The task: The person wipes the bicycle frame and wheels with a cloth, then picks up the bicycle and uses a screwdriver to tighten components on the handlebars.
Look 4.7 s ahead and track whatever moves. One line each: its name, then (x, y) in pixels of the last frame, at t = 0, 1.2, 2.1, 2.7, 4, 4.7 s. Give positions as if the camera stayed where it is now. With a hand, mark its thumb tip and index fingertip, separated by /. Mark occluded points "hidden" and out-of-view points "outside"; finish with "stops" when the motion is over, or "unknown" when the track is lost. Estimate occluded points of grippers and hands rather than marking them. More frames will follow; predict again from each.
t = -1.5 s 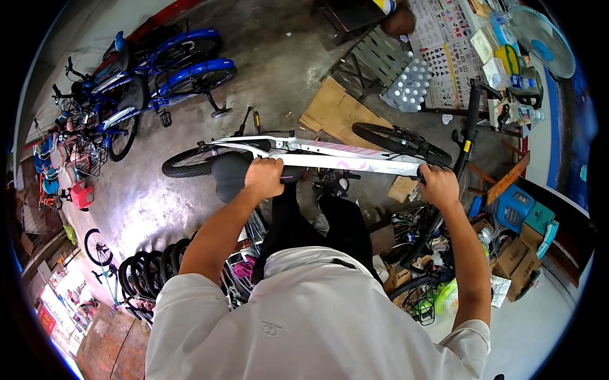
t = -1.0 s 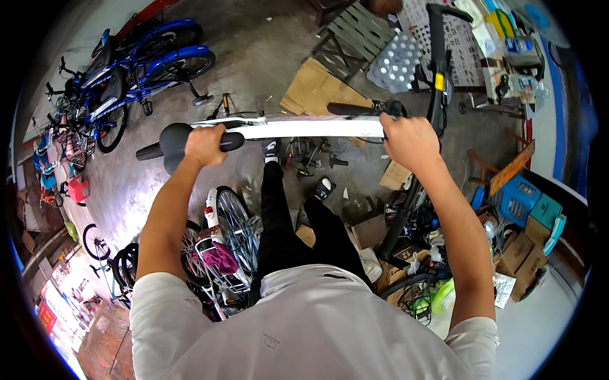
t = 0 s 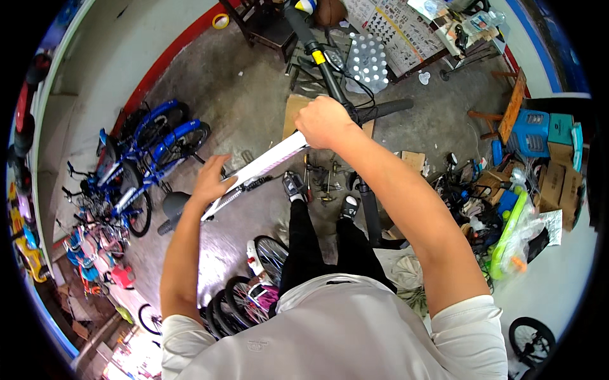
white bicycle with black handlebars: (266, 161) (274, 162) (245, 131) (226, 137) (275, 149) (263, 154)
black and yellow T-handle screwdriver: hidden (342, 166) (342, 166) (341, 166) (385, 189) (357, 173)
left hand: (233, 179)/(227, 157) (296, 94)/(291, 85) (259, 51)/(262, 39) (258, 56)/(281, 30) (280, 85)/(275, 78) (309, 147)/(311, 141)
right hand: (311, 129)/(309, 124) (358, 224)/(357, 224) (319, 201)/(317, 202) (331, 169)/(333, 164) (387, 205)/(389, 201) (375, 191)/(372, 185)

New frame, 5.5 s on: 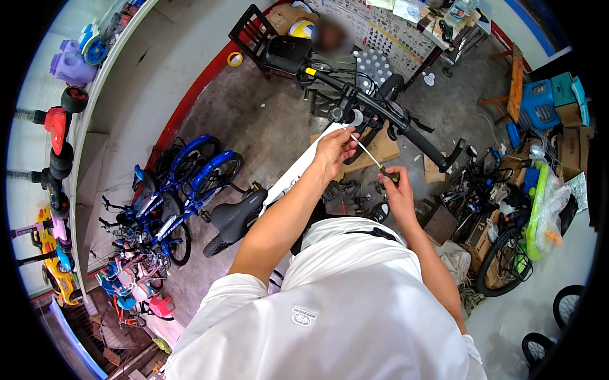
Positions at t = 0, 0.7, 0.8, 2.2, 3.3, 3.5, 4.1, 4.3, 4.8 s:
right hand: (385, 178)/(388, 171) (403, 173)/(393, 163) (402, 175)/(394, 162) (408, 166)/(397, 179) (391, 165)/(389, 170) (385, 169)/(388, 169) (409, 161)/(397, 170) (399, 157)/(391, 170) (392, 165)/(383, 172)

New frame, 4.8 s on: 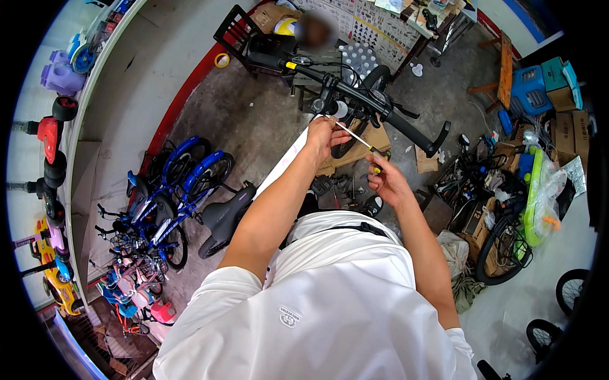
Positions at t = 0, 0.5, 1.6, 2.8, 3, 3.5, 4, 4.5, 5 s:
right hand: (379, 154)/(370, 162) (374, 159)/(374, 164) (373, 156)/(368, 153) (382, 161)/(396, 144) (407, 164)/(385, 182) (387, 146)/(373, 161) (382, 153)/(377, 157) (378, 157)/(386, 147) (384, 163)/(393, 152)

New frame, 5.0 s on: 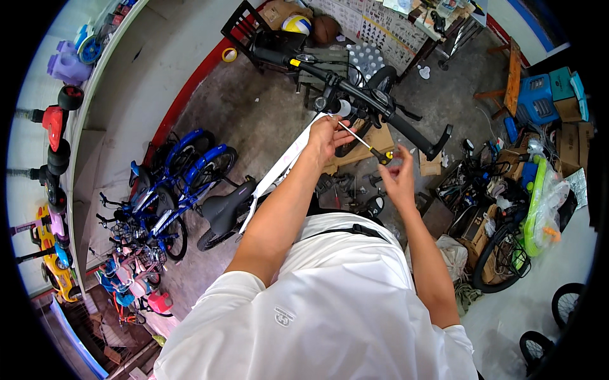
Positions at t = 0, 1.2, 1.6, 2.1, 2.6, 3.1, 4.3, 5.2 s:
white bicycle with black handlebars: (290, 158) (290, 158) (290, 158) (290, 158) (290, 158) (290, 158) (269, 152) (294, 138)
black and yellow T-handle screwdriver: (367, 146) (367, 142) (366, 145) (365, 145) (370, 143) (366, 153) (303, 106) (304, 104)
left hand: (337, 115)/(341, 118) (333, 116)/(339, 116) (333, 118)/(339, 117) (331, 118)/(339, 117) (338, 125)/(341, 127) (369, 175)/(381, 144) (299, 103)/(297, 101) (299, 103)/(298, 98)
right hand: (385, 163)/(394, 153) (375, 162)/(387, 153) (398, 148)/(381, 150) (382, 152)/(381, 152) (382, 158)/(385, 155) (377, 164)/(383, 153) (333, 92)/(333, 68) (330, 93)/(328, 69)

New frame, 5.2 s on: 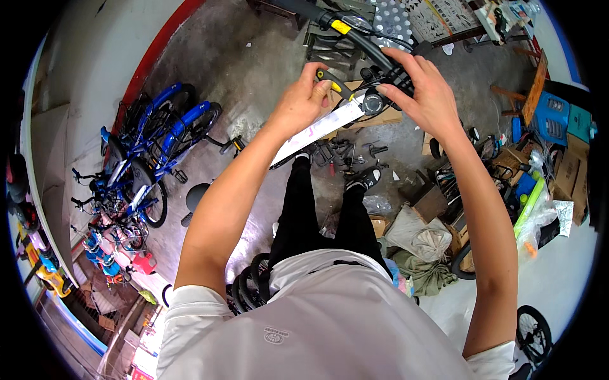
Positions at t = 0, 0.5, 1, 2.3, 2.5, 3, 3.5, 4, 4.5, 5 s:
white bicycle with black handlebars: (314, 131) (303, 140) (312, 135) (317, 131) (318, 131) (304, 137) stops
black and yellow T-handle screwdriver: (333, 84) (286, 101) (302, 95) (350, 52) (322, 38) (282, 95) (287, 92) (289, 87) (290, 84) (289, 80)
left hand: (327, 83)/(325, 72) (338, 79)/(322, 77) (311, 97)/(313, 75) (341, 70)/(317, 54) (316, 60)/(300, 53) (249, 91)/(253, 76) (256, 81)/(264, 67) (258, 72)/(267, 61) (259, 67)/(269, 56) (259, 66)/(269, 54)

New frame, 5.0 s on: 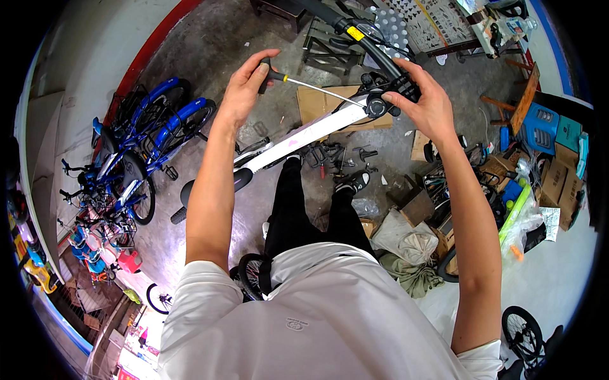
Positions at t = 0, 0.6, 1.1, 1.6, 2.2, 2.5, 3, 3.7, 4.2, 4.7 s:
white bicycle with black handlebars: (304, 138) (305, 136) (305, 136) (310, 135) (316, 145) (317, 156) (320, 153) (314, 149) (317, 141) (322, 135)
black and yellow T-handle screwdriver: (295, 81) (308, 63) (308, 65) (306, 58) (287, 121) (255, 130) (277, 34) (241, 104) (240, 151) (245, 166)
left hand: (268, 65)/(278, 54) (285, 41)/(288, 33) (279, 40)/(288, 43) (276, 47)/(277, 40) (254, 130)/(258, 134) (241, 138)/(245, 139) (366, 17)/(343, 14) (300, 65)/(284, 61) (292, 108)/(278, 112) (294, 131)/(278, 141)
right hand: (386, 96)/(398, 61) (387, 96)/(398, 62) (385, 94)/(397, 61) (386, 95)/(399, 63) (391, 93)/(406, 67) (427, 130)/(442, 111) (417, 167)/(440, 145) (459, 84)/(471, 66) (436, 26)/(444, 14) (412, 20)/(423, 21)

